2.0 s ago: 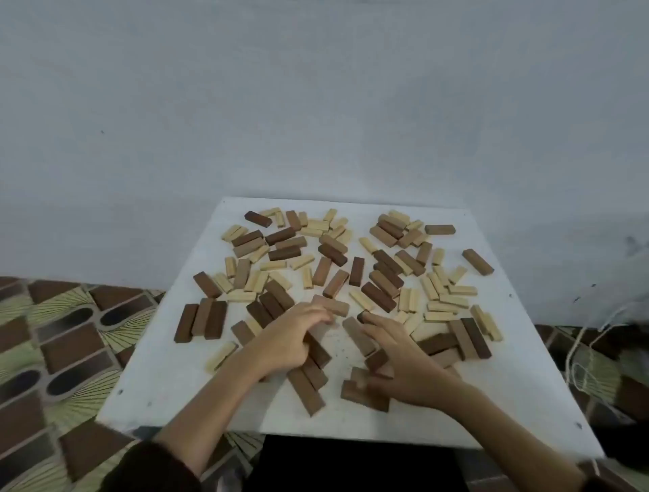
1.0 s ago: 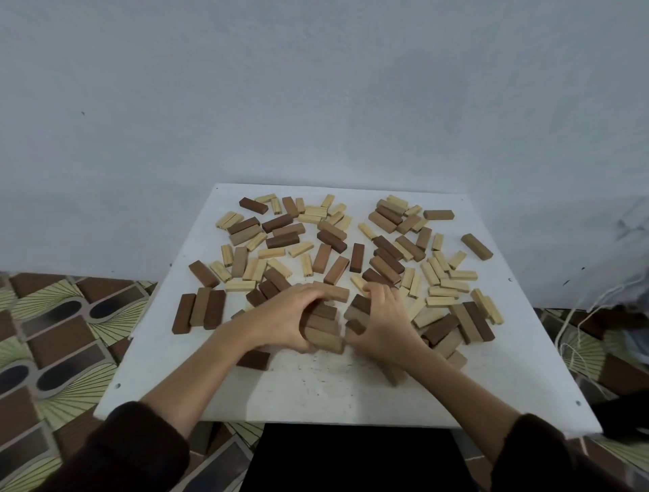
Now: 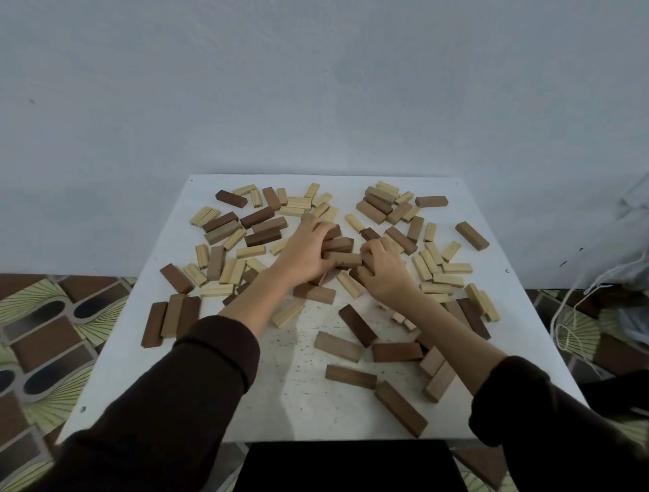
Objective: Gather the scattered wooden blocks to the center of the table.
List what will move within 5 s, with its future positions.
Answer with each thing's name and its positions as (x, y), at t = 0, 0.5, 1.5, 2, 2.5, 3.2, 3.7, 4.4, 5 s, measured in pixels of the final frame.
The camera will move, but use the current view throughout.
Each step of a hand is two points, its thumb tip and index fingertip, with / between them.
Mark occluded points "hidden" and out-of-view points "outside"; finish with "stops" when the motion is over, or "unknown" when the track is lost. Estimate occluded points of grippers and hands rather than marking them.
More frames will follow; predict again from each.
handful of brown wooden blocks: (365, 266) (367, 279) (367, 279) hidden hidden hidden hidden hidden hidden
pair of brown wooden blocks: (348, 336) (348, 335) (337, 322) (323, 250) (331, 240) (329, 250) (329, 250) hidden hidden
handful of brown wooden blocks: (382, 380) (382, 380) (372, 356) (360, 254) (349, 238) (349, 257) (349, 257) hidden hidden
trio of brown wooden blocks: (171, 319) (171, 319) (171, 319) (171, 319) (171, 319) (177, 311) (177, 306) (324, 236) hidden
trio of dark wooden blocks: (249, 296) (249, 296) (249, 296) (249, 296) (249, 296) (246, 295) (252, 294) (352, 238) hidden
left hand: (341, 258)/(335, 224) (353, 393)/(349, 333) (348, 338)/(337, 311) (330, 258)/(311, 243) (340, 247)/(333, 222) (199, 305)/(169, 284) (196, 300)/(157, 277) (329, 239)/(314, 220) (239, 248)/(228, 231)
right hand: (361, 264)/(363, 249) (348, 328)/(352, 307) (359, 381)/(374, 339) (347, 262)/(366, 241) (341, 238)/(356, 219) (236, 309)/(247, 282) (242, 309)/(259, 273) (344, 246)/(364, 220) (291, 248)/(287, 223)

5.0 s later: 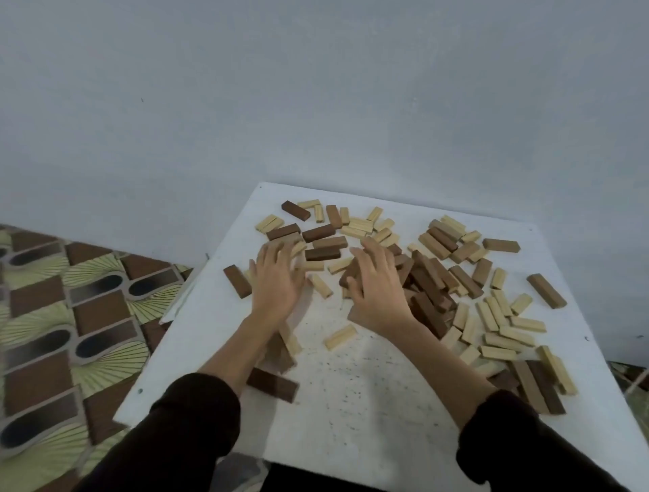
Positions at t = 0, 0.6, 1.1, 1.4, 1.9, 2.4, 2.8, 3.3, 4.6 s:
handful of brown and pale blocks: (240, 281) (247, 280) (251, 289) (251, 296) (277, 305) (280, 304) (280, 298) (374, 257) hidden
handful of pale wooden blocks: (288, 284) (287, 286) (307, 271) (303, 274) (302, 280) (304, 281) (309, 277) (397, 269) hidden
left hand: (300, 263)/(291, 244) (250, 289)/(264, 257) (258, 302)/(265, 269) (263, 309)/(259, 277) (291, 316)/(293, 278) (291, 318)/(295, 294) (293, 313)/(293, 289) (388, 262)/(383, 236) (269, 232)/(264, 228)
right hand: (353, 272)/(352, 246) (296, 287)/(280, 273) (313, 279)/(317, 268) (305, 285)/(309, 266) (296, 293)/(307, 270) (296, 295)/(304, 268) (300, 287)/(309, 261) (392, 272)/(406, 251) (321, 258)/(314, 234)

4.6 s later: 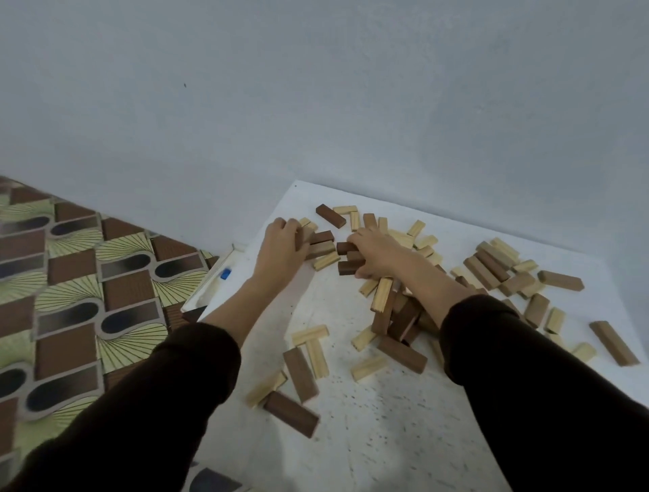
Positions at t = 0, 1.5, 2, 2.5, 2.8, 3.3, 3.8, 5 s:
bunch of brown and pale blocks: (314, 241) (323, 241) (403, 264) (402, 302) (405, 308) (402, 312) stops
bunch of dark wooden blocks: (350, 257) (361, 251) (450, 285) (433, 328) hidden hidden hidden hidden
pale wooden block: (266, 389) (266, 389) (266, 389) (266, 389) (266, 389) (266, 389) (266, 389) (286, 354)
handful of tan and pale blocks: (305, 368) (305, 368) (305, 368) (305, 368) (305, 368) (305, 368) (305, 368) (311, 330)
left hand: (303, 240)/(297, 235) (344, 256)/(328, 232) (427, 287)/(417, 251) (415, 304)/(404, 271) (401, 290)/(399, 272) (394, 289)/(388, 264) (299, 332)/(317, 315) (284, 360)/(289, 350)
right hand: (355, 273)/(350, 245) (356, 269)/(365, 237) (433, 299)/(455, 264) (424, 332)/(446, 297) (417, 353)/(422, 313) (418, 344)/(422, 305) (368, 367)/(362, 355) (311, 340)/(316, 303)

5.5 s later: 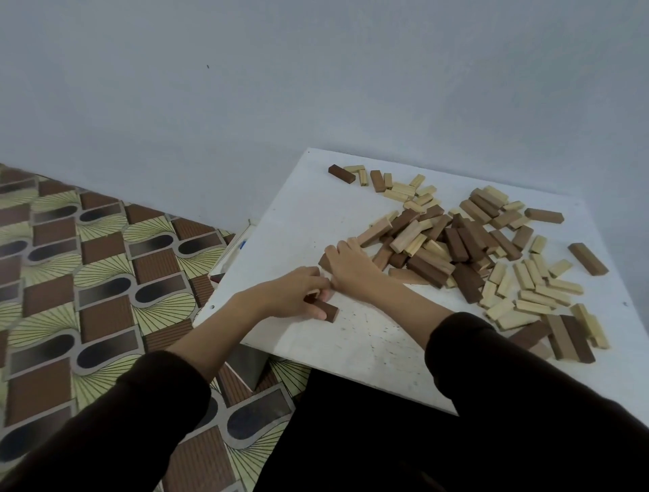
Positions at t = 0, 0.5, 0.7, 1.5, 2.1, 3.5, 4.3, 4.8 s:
dark brown wooden block: (320, 307) (353, 247) (404, 215) hidden hidden hidden hidden hidden
handful of tan and pale blocks: (330, 262) (412, 210) (443, 216) (451, 227) (450, 233) (460, 248) stops
bunch of pale wooden blocks: (401, 192) (401, 192) (401, 192) (401, 192) (401, 192) (395, 178) (388, 181) (389, 181)
left hand: (323, 313)/(322, 301) (360, 242)/(352, 250) (405, 202)/(401, 217) (422, 216)/(421, 203) (416, 212)/(409, 200) (340, 169)/(342, 166) (377, 178)/(356, 162) (371, 176)/(355, 167)
right hand: (331, 272)/(334, 265) (404, 223)/(414, 207) (430, 223)/(449, 210) (446, 218)/(454, 199) (450, 216)/(457, 207) (397, 184)/(399, 166) (388, 172)/(404, 165) (392, 186)/(396, 175)

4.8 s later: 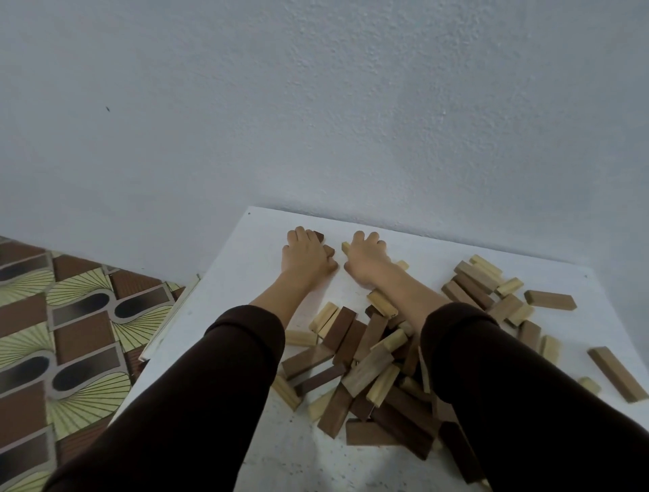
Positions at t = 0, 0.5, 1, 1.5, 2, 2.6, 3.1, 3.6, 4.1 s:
handful of dark and pale blocks: (320, 246) (352, 277) (355, 332) (354, 333) hidden hidden hidden hidden hidden
bunch of pale wooden blocks: (352, 251) (391, 270) (383, 339) (379, 350) (392, 351) hidden hidden hidden hidden
stack of brown and pale blocks: (474, 281) (474, 281) (474, 281) (474, 281) (474, 281) (472, 286) (469, 287) (455, 274) (453, 277)
small handful of tan and pale blocks: (509, 307) (509, 307) (509, 307) (509, 307) (506, 307) (502, 307) (498, 305) (488, 298) (489, 303)
left hand: (328, 249)/(307, 235) (363, 280)/(342, 277) (366, 328)/(355, 303) (353, 321)/(348, 299) (393, 285)/(394, 258) (451, 304)/(495, 255) (451, 305)/(498, 257) (458, 299)/(468, 240) (453, 303)/(473, 245)
right hand: (355, 260)/(360, 242) (387, 285)/(393, 262) (366, 355)/(373, 313) (363, 355)/(380, 315) (450, 317)/(452, 294) (522, 306)/(511, 279) (515, 308)/(502, 277) (502, 298)/(496, 272) (502, 314)/(476, 277)

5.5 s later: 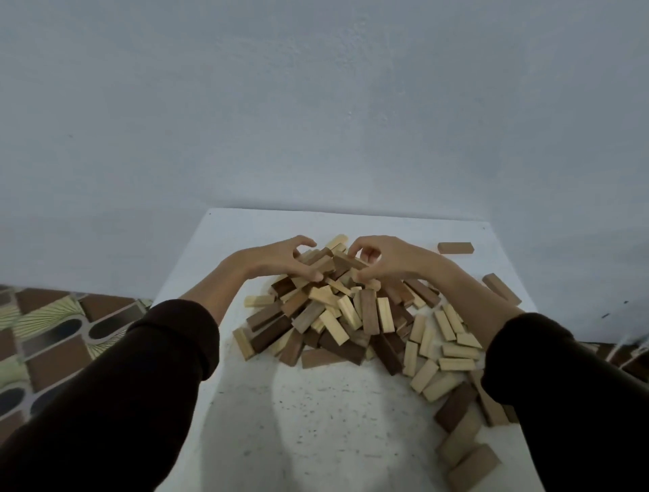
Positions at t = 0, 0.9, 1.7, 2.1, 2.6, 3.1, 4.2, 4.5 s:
stack of brown and pale blocks: (314, 263) (312, 277) hidden hidden hidden hidden (311, 279) (311, 279)
brown wooden block: (455, 248) (455, 248) (455, 248) (463, 247) (449, 252) (442, 266) (284, 246) (278, 277)
brown wooden block: (501, 289) (501, 289) (495, 279) (487, 266) (497, 294) (496, 302) (397, 283) (395, 281)
left hand: (324, 279)/(318, 246) (318, 253)/(309, 253) (437, 245)/(433, 233) (453, 248)/(454, 242) (468, 262)/(446, 255) (457, 280)/(439, 266) (298, 241)/(280, 264) (292, 281)/(270, 280)
right hand: (353, 275)/(347, 261) (358, 263)/(358, 250) (493, 276)/(495, 273) (488, 272)/(489, 277) (492, 310)/(477, 301) (486, 313)/(474, 299) (392, 285)/(407, 289) (392, 277)/(406, 284)

